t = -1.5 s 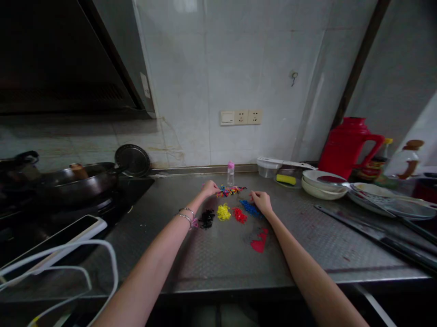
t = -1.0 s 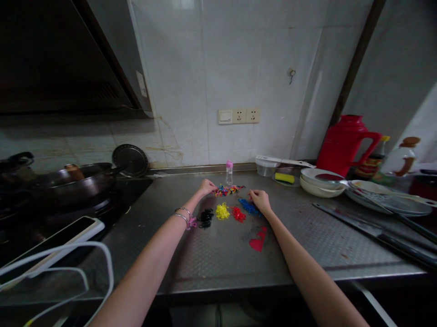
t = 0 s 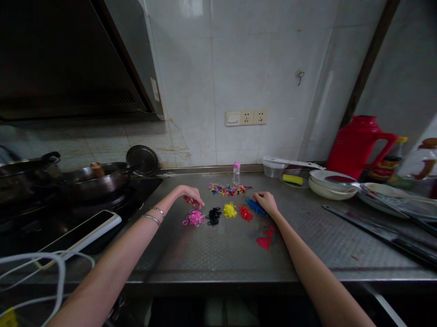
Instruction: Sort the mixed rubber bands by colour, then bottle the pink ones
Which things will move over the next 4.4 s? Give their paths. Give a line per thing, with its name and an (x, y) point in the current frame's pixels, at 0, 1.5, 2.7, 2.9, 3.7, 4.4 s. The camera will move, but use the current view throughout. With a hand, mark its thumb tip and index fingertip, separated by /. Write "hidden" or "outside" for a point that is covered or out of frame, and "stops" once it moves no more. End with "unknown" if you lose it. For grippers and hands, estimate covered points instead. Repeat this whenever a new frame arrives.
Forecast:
black rubber band: hidden hidden (250, 188) (249, 187) (218, 204) hidden
left hand: (202, 206)/(200, 207) (200, 186)/(199, 193) stops
right hand: (256, 194)/(254, 199) (258, 190)/(257, 190) (253, 188)/(253, 188) (254, 186)/(253, 186) (220, 204)/(217, 205) (249, 191)/(249, 197)

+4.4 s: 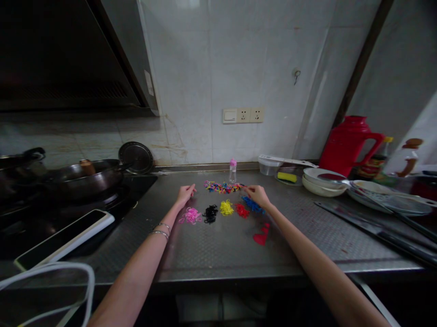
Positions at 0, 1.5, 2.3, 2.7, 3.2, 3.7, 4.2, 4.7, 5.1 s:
blue rubber band: hidden hidden (210, 189) (209, 188) (235, 192) (244, 197) hidden hidden hidden
left hand: (195, 185)/(196, 192) (212, 191)/(212, 189) (211, 190)/(211, 190) (210, 189)/(210, 188) (235, 193)/(234, 194) (243, 199)/(243, 194) (202, 186)/(201, 190) (198, 185)/(199, 190) (198, 187)/(198, 192)
right hand: (245, 189)/(246, 194) (250, 189)/(250, 194) (250, 189)/(250, 195) (250, 189)/(250, 195) (251, 187)/(250, 192) (252, 186)/(250, 191) (252, 187)/(250, 191) (251, 189)/(249, 190) (252, 186)/(246, 183)

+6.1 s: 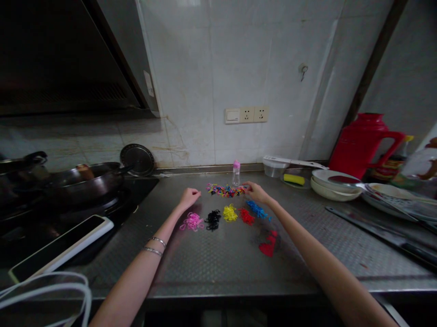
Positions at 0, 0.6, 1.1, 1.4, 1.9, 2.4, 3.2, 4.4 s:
left hand: (201, 192)/(201, 197) (201, 193)/(201, 197) (204, 197)/(204, 198) (208, 195)/(209, 196) (210, 194)/(211, 194) (211, 193)/(212, 195) (212, 192)/(212, 193) (198, 196)/(201, 196)
right hand: (248, 192)/(242, 185) (248, 201)/(238, 197) (257, 198)/(251, 196) (259, 199)/(253, 197) (257, 199)/(254, 197) (258, 199)/(254, 198) (258, 199)/(254, 198) (239, 190)/(239, 191)

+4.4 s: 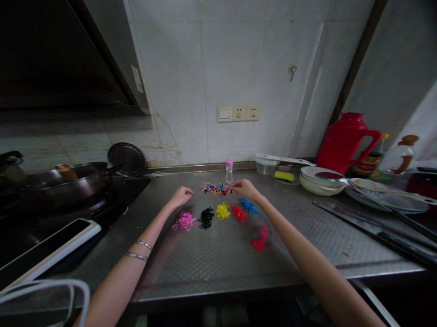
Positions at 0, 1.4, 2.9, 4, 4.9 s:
yellow rubber band: hidden hidden hidden (203, 190) (222, 203)
left hand: (191, 195)/(194, 195) (182, 191)/(185, 191) (187, 195)/(190, 195) (202, 193)/(204, 194) (220, 204)/(222, 204)
right hand: (232, 188)/(231, 189) (209, 191)/(205, 186) (254, 193)/(250, 190) stops

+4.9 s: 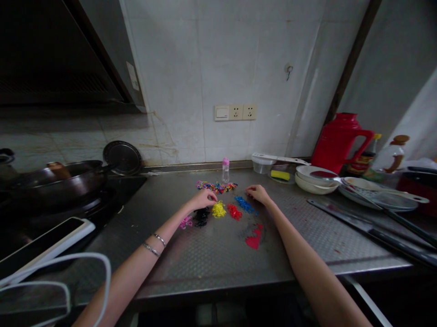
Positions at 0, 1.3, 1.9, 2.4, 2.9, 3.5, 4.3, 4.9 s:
black rubber band: hidden (234, 187) (237, 186) (211, 201) (207, 208) hidden hidden hidden
left hand: (216, 203)/(218, 203) (195, 189)/(198, 187) stops
right hand: (249, 192)/(245, 191) (234, 189)/(234, 190) (239, 186)/(239, 187) (213, 204)/(211, 206) (208, 209)/(207, 209) (230, 188)/(229, 189) (244, 191)/(243, 192) (244, 191)/(242, 192)

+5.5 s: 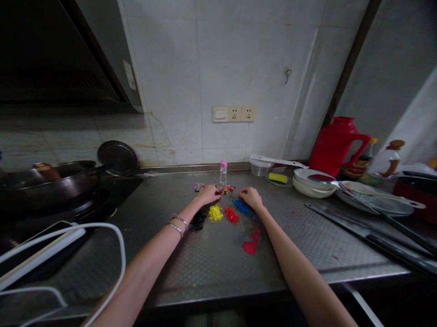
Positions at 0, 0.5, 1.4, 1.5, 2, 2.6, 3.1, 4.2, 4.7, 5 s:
black rubber band: hidden hidden (209, 191) (205, 192) (202, 206) (205, 206) (208, 211) hidden hidden hidden
left hand: (221, 196)/(221, 194) (220, 194)/(220, 195) (209, 194)/(210, 192) (205, 195)/(206, 194) (201, 206)/(202, 207) (205, 206)/(205, 207) (208, 210)/(208, 211) (193, 199)/(193, 198) (187, 195)/(189, 193) (187, 195)/(190, 193)
right hand: (241, 194)/(240, 195) (241, 194)/(240, 194) (241, 194)/(240, 195) (241, 194)/(240, 195) (241, 195)/(240, 195) (241, 195)/(240, 196) (241, 195)/(240, 196) (239, 195)/(238, 194) (233, 191)/(233, 191) (234, 190)/(234, 192)

